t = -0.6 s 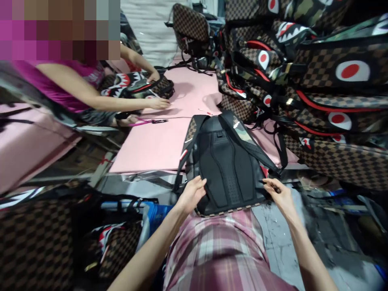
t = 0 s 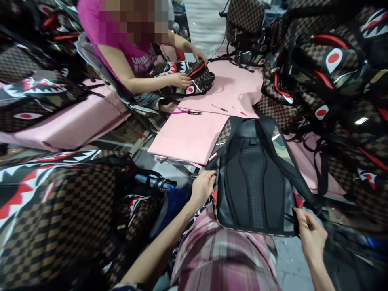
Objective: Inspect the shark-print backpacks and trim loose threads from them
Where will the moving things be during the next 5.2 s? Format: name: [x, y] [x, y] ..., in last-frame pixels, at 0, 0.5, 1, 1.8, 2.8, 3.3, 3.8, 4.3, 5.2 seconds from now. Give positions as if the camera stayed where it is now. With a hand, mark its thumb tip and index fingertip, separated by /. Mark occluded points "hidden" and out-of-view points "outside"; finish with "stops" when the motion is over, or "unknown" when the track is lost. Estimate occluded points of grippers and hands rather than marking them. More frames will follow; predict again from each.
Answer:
checkered shark-print backpack: [255, 176] [254, 175] [253, 175] [252, 180] [247, 168] [245, 163] [254, 182] [264, 190] [266, 192]
clear pen with black tip: [219, 107] [219, 107] [219, 107] [219, 107] [215, 104] [215, 113] [252, 185] [275, 223] [277, 226]
small dark thread snips: [307, 222] [308, 224] [305, 225] [327, 228] [259, 154] [233, 125] [249, 188] [262, 222] [262, 226]
left hand: [215, 179]/[219, 175] [210, 174]/[216, 169] [210, 172]/[218, 162] [207, 178]/[215, 163] unknown
right hand: [298, 213]/[294, 211] [297, 212]/[295, 211] [294, 213]/[292, 212] [302, 209]/[294, 205] [222, 109]/[225, 108] [222, 127]/[223, 127] [236, 184]/[237, 184] [249, 200]/[250, 205] [249, 204]/[249, 209]

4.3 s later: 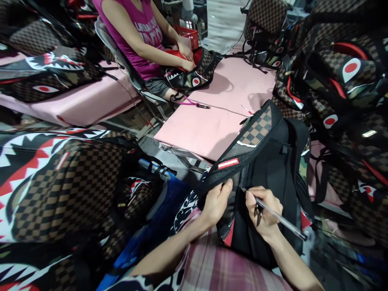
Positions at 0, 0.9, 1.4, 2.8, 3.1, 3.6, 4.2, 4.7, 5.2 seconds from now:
clear pen with black tip: [273, 213] [273, 215] [273, 215] [275, 188] [263, 184] [254, 211] [255, 223] [254, 221] [254, 227]
small dark thread snips: [259, 213] [259, 217] [257, 215] [274, 192] [260, 188] [241, 213] [239, 224] stops
left hand: [229, 180]/[235, 179] [229, 181]/[234, 179] [229, 182]/[233, 179] [223, 176]/[227, 174] [219, 173]/[224, 172] [220, 176]/[224, 174] stops
right hand: [248, 192]/[250, 197] [248, 196]/[249, 200] [247, 195]/[248, 199] [252, 182]/[253, 190] [246, 178]/[248, 186] [235, 196]/[236, 201] [235, 202]/[234, 208] stops

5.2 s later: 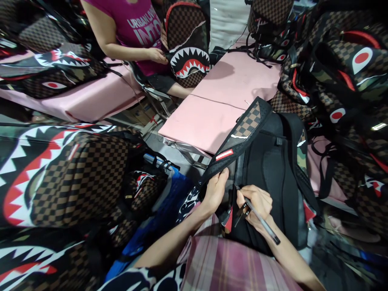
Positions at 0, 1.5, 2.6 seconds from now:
checkered shark-print backpack: [263, 175] [263, 180] [244, 179]
clear pen with black tip: [259, 216] [259, 209] [294, 161]
small dark thread snips: [244, 213] [249, 212] [289, 164]
left hand: [225, 169]/[229, 165] [222, 163]/[225, 159] [209, 144]/[211, 143]
right hand: [238, 193]/[238, 197] [238, 195]/[238, 198] [272, 159]/[272, 166]

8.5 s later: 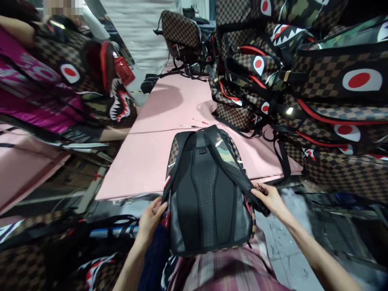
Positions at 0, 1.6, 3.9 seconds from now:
small dark thread snips: [261, 189] [306, 231] hidden
right hand: [252, 191]/[249, 187] [294, 231]/[292, 237] unknown

